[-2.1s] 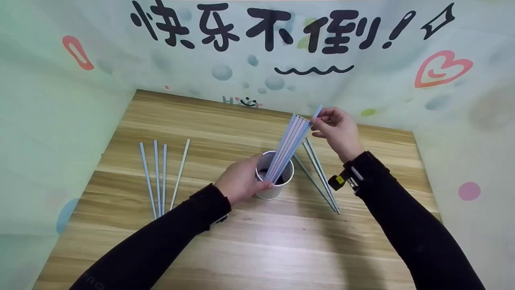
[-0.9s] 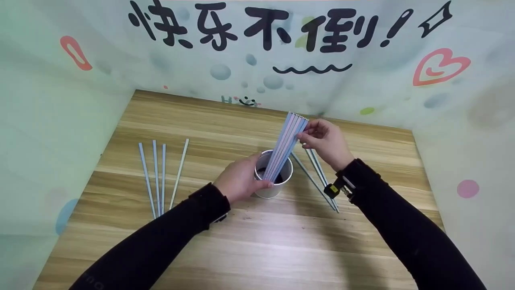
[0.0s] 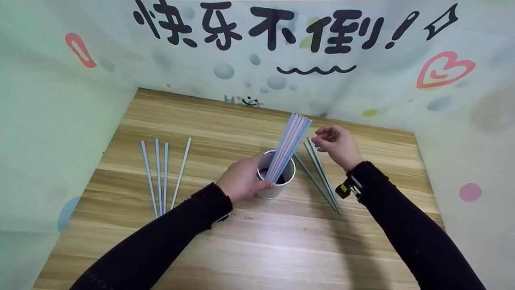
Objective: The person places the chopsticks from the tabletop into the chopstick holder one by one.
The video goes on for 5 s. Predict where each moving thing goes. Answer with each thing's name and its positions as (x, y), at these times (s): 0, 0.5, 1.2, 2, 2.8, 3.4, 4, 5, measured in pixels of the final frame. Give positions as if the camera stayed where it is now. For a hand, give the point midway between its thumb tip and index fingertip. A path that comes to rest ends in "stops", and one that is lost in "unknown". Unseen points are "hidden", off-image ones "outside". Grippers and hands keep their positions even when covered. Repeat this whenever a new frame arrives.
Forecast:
blue chopstick: (324, 176) (324, 176) (324, 176) (324, 176) (323, 175) (325, 172) (333, 166) (341, 149)
right hand: (312, 132) (319, 136) (320, 137) (314, 138) (311, 137) (312, 137) (320, 131) (337, 109)

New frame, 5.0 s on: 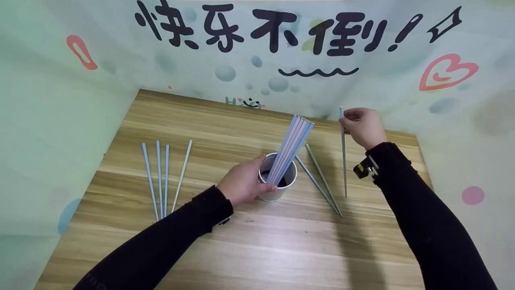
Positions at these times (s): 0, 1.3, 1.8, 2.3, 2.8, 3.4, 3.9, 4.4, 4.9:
blue chopstick: (344, 152) (330, 126) (320, 126) (312, 135) (304, 143) (298, 152) stops
right hand: (339, 111) (347, 83) (336, 89) (328, 100) (320, 110) (311, 121) (306, 129) (308, 134) (312, 139)

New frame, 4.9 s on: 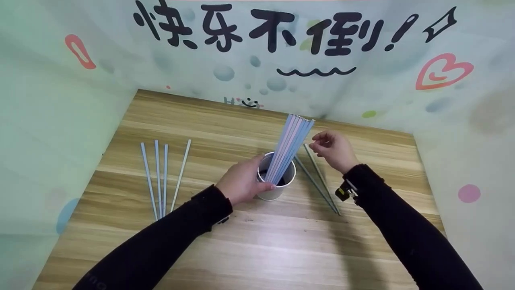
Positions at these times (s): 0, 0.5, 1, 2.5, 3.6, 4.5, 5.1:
pale green chopstick: (322, 179) (322, 179) (322, 179) (321, 179) (336, 166) (336, 143) (329, 130)
right hand: (310, 138) (315, 142) (316, 145) (307, 146) (327, 128) (340, 101) (341, 87)

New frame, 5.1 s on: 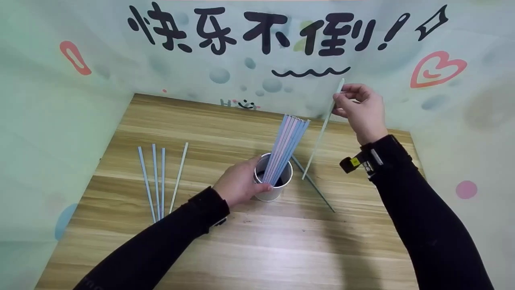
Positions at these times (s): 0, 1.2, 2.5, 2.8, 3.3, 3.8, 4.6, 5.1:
pale green chopstick: (323, 130) (306, 133) (292, 151) (290, 152) (289, 154) (290, 154) hidden hidden
right hand: (335, 87) (319, 99) (303, 123) (299, 127) (297, 135) (302, 140) (299, 144) (295, 147)

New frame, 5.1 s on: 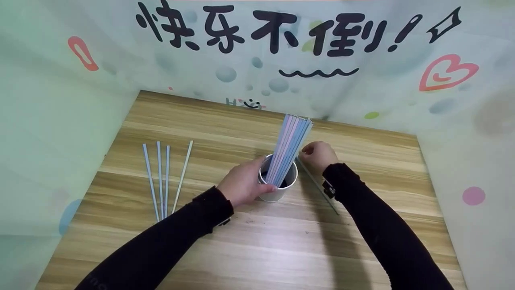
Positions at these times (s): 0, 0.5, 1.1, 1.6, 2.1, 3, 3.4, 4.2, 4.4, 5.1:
blue chopstick: (318, 185) (318, 185) (318, 186) (321, 184) (323, 178) (334, 155) (337, 141) (338, 126) (334, 124) (317, 128)
right hand: (301, 148) (295, 153) (295, 153) (301, 148) (308, 142) (331, 119) (340, 107) (352, 85) (349, 83) (330, 93)

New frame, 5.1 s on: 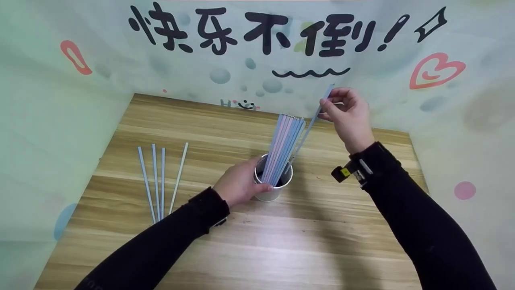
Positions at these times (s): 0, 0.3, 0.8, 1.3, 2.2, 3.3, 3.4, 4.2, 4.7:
blue chopstick: (311, 126) (306, 133) (299, 143) (294, 150) (293, 153) hidden hidden hidden hidden
left hand: (269, 167) (269, 167) (268, 167) (268, 167) (268, 166) (268, 166) (267, 166) (226, 158) (194, 144)
right hand: (322, 92) (319, 99) (311, 113) (305, 123) (293, 144) (275, 165) stops

